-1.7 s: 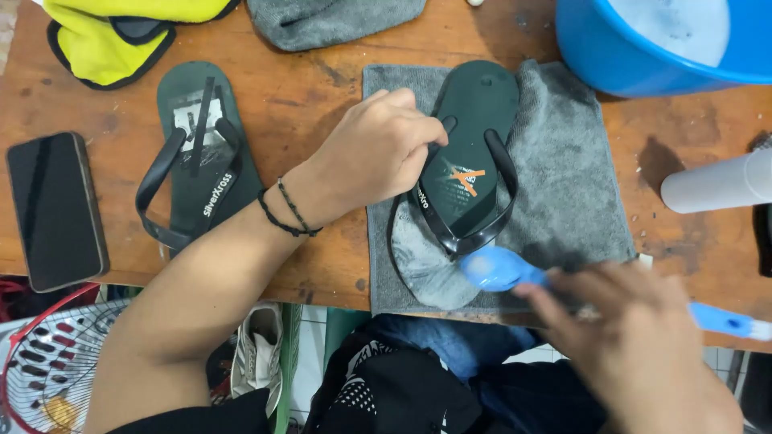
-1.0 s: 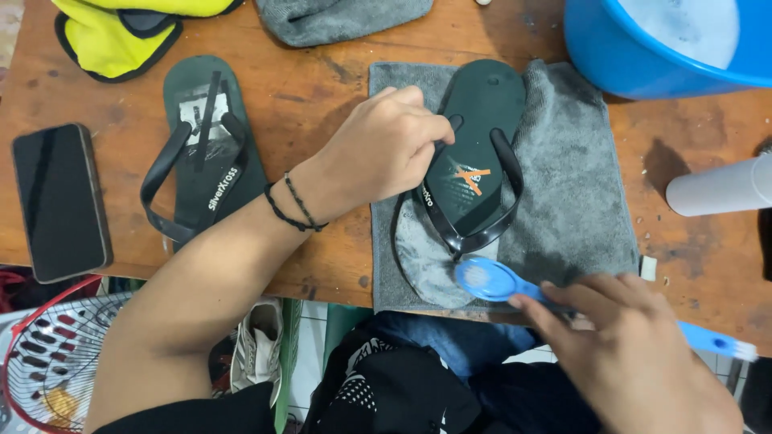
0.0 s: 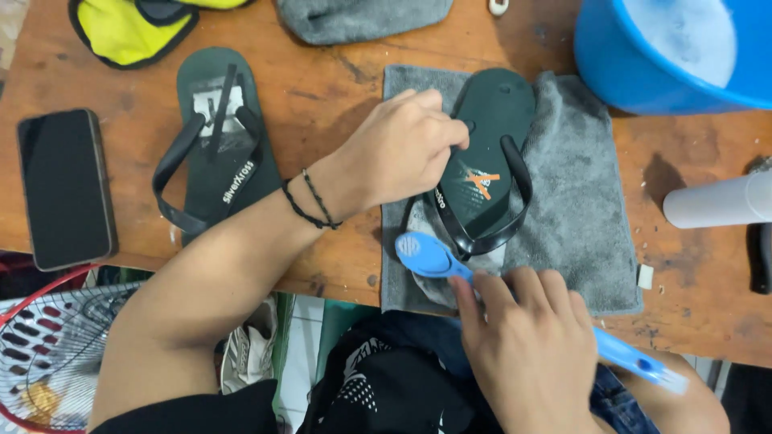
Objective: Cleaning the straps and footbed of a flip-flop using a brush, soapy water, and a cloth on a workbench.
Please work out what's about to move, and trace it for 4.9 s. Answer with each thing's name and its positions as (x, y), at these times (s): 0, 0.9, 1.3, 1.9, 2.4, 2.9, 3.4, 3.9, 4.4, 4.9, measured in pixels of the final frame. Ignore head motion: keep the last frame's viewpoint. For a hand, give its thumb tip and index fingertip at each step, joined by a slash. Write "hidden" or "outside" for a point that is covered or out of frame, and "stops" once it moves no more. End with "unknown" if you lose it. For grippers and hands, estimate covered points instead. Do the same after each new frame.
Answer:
blue long-handled scrub brush: (531, 311) (538, 318) (550, 352) (518, 317) (507, 321) (499, 318) (499, 324) (504, 332) (499, 353) (485, 348)
right hand: (455, 278)/(482, 292) (468, 283)/(489, 301) (484, 305)/(503, 318) (452, 267)/(482, 294) (448, 270)/(474, 316) (443, 263)/(465, 308) (447, 269)/(468, 314) (452, 275)/(475, 323) (455, 297)/(479, 348) (453, 318)/(482, 364)

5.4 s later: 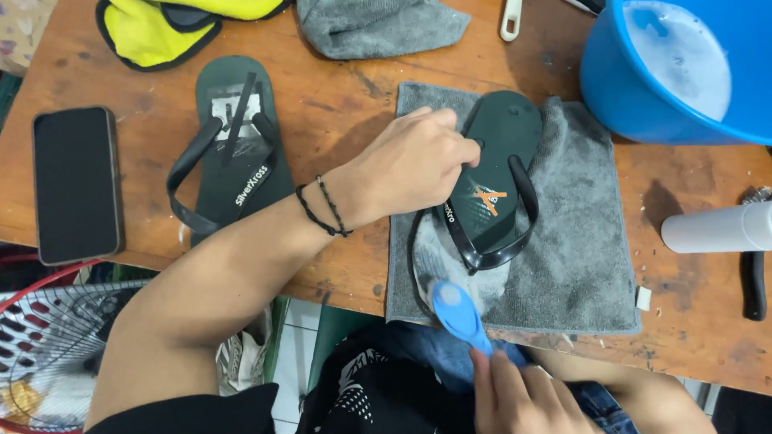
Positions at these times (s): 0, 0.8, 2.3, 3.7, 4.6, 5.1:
blue long-handled scrub brush: (492, 365) (503, 348) (517, 372) (642, 274) stops
crumpled gray wiping cloth: (374, 24) (374, 24) (374, 24) (495, 220) (465, 228) (467, 234)
left hand: (451, 152)/(471, 165) (453, 154)/(474, 163) (449, 151)/(466, 162) (485, 249)/(451, 249) (459, 249)/(440, 235) (435, 234)/(430, 242)
right hand: (482, 345)/(496, 363) (454, 297)/(477, 343) (484, 335)/(504, 353) (633, 269)/(635, 246) stops

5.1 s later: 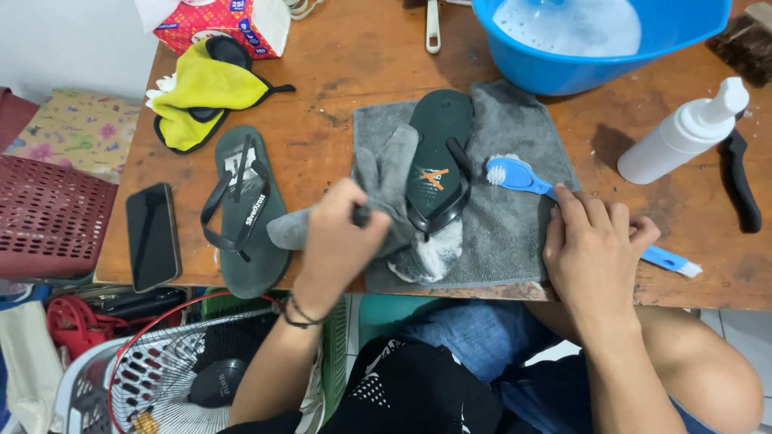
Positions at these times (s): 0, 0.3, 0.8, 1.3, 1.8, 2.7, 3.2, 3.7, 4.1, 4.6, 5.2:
blue long-handled scrub brush: (591, 216) (587, 215) (588, 216) (578, 219) (565, 223) stops
crumpled gray wiping cloth: (368, 199) (322, 219) (368, 252) (368, 247) (349, 253) (407, 328) (440, 246) (439, 260) (450, 254) (431, 277) (380, 288)
left hand: (373, 213)/(362, 218) (306, 225)/(319, 219) (386, 266)/(384, 256) (385, 263)/(379, 254) (399, 269)/(391, 266) (389, 327)/(379, 321) (410, 212)/(411, 193) (390, 208)/(400, 198) (393, 205)/(399, 203) (397, 204)/(404, 200) (397, 205)/(407, 202)
right hand: (565, 210)/(560, 189) (561, 210)/(559, 190) (561, 210)/(557, 192) (535, 227)/(514, 195) (469, 245)/(441, 216) (509, 380)/(518, 376) (453, 274)/(457, 222) (453, 286)/(428, 242) (473, 270)/(455, 260) (451, 299)/(434, 294) (391, 316)/(369, 303)

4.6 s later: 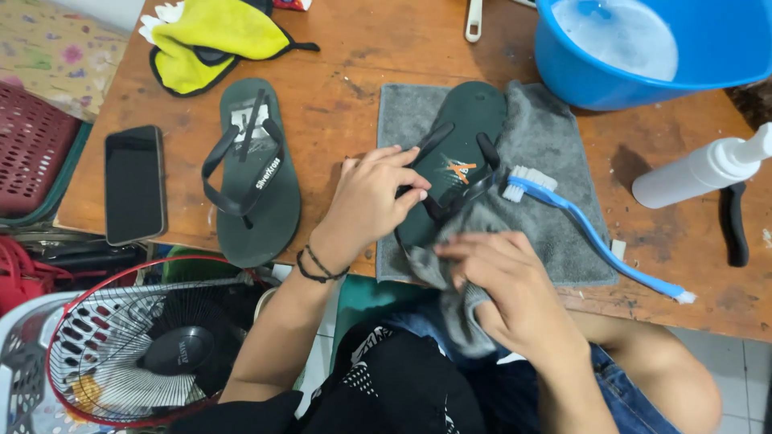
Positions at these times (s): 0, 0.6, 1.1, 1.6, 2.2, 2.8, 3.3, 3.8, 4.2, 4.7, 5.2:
blue long-handled scrub brush: (591, 235) (591, 235) (591, 235) (591, 235) (591, 235) (591, 235) (591, 235) (594, 234) (615, 235) (543, 316) (530, 308)
crumpled gray wiping cloth: (468, 275) (405, 279) (457, 255) (420, 278) (419, 283) (445, 360) (428, 335) (348, 127) (332, 103) stops
left hand: (421, 193)/(427, 191) (419, 195)/(429, 193) (417, 193)/(418, 198) (418, 193)/(425, 195) (418, 193)/(426, 194) (419, 195)/(427, 191) (435, 387)/(466, 300) (337, 155)/(363, 78) (473, 216)/(443, 179) (458, 195)/(463, 165) (435, 159)/(445, 140)
right hand: (483, 299)/(464, 292) (410, 309)/(388, 292) (474, 247)/(460, 245) (447, 291)/(425, 277) (446, 295)/(426, 296) (458, 333)/(435, 342) (420, 310)/(456, 287) (564, 233)/(575, 210) (601, 232)/(593, 214) (501, 294)/(501, 260) (490, 277)/(485, 244)

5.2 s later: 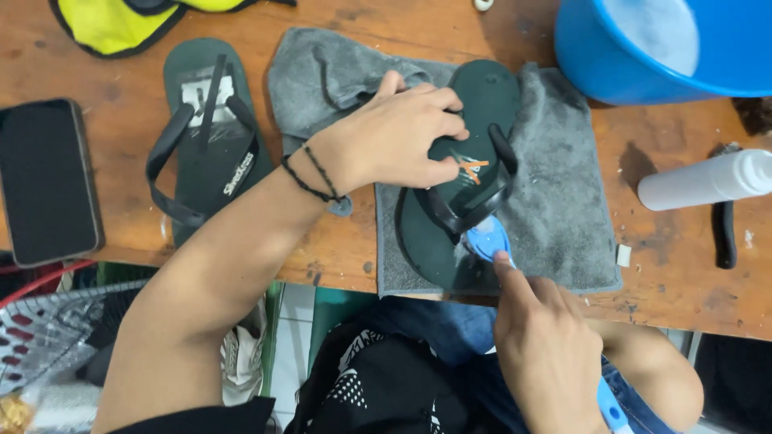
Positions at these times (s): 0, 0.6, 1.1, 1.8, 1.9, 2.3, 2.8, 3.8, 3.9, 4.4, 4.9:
blue long-handled scrub brush: (549, 325) (537, 339) (489, 296) (504, 345) (495, 345) (504, 340) (499, 332) (479, 314) (495, 327) (534, 347) (522, 357)
left hand: (454, 161)/(460, 136) (442, 151)/(458, 145) (437, 152)/(456, 145) (435, 143)/(452, 146) (437, 142)/(452, 150) (438, 140)/(451, 148) (434, 136)/(449, 149) (437, 139)/(453, 144) stops
right hand: (507, 293)/(502, 255) (492, 316)/(477, 277) (458, 298)/(436, 244) (478, 337)/(459, 282) (465, 340)/(449, 281) (469, 297)/(476, 327) (461, 304)/(458, 294) (442, 301)/(438, 254) (461, 326)/(449, 274) (491, 329)/(486, 300) (488, 334)/(469, 310)

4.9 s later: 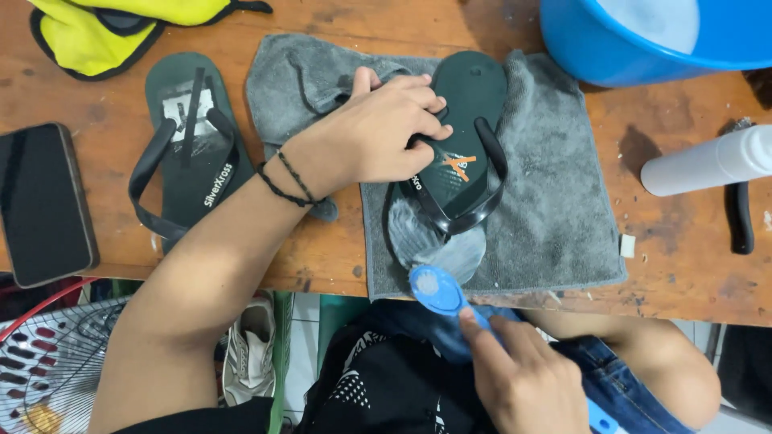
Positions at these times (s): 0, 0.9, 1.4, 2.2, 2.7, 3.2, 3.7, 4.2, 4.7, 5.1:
blue long-handled scrub brush: (521, 359) (552, 339) (557, 304) (556, 292) (575, 286) (562, 279) (507, 336) (484, 333) (469, 314) (471, 338)
left hand: (417, 139)/(443, 139) (424, 138)/(444, 137) (472, 195)/(433, 206) (471, 174)/(471, 207) (476, 176)/(464, 216) (473, 174)/(470, 210) (439, 115)/(458, 129) (436, 114)/(453, 129) (434, 104)/(461, 118) (434, 106)/(460, 123)
right hand: (487, 335)/(466, 312) (496, 307)/(503, 312) (497, 274)/(504, 260) (501, 266)/(505, 253) (514, 263)/(520, 242) (507, 260)/(513, 240) (448, 294)/(449, 273) (453, 321)/(444, 274) (433, 293)/(422, 239) (452, 327)/(439, 280)

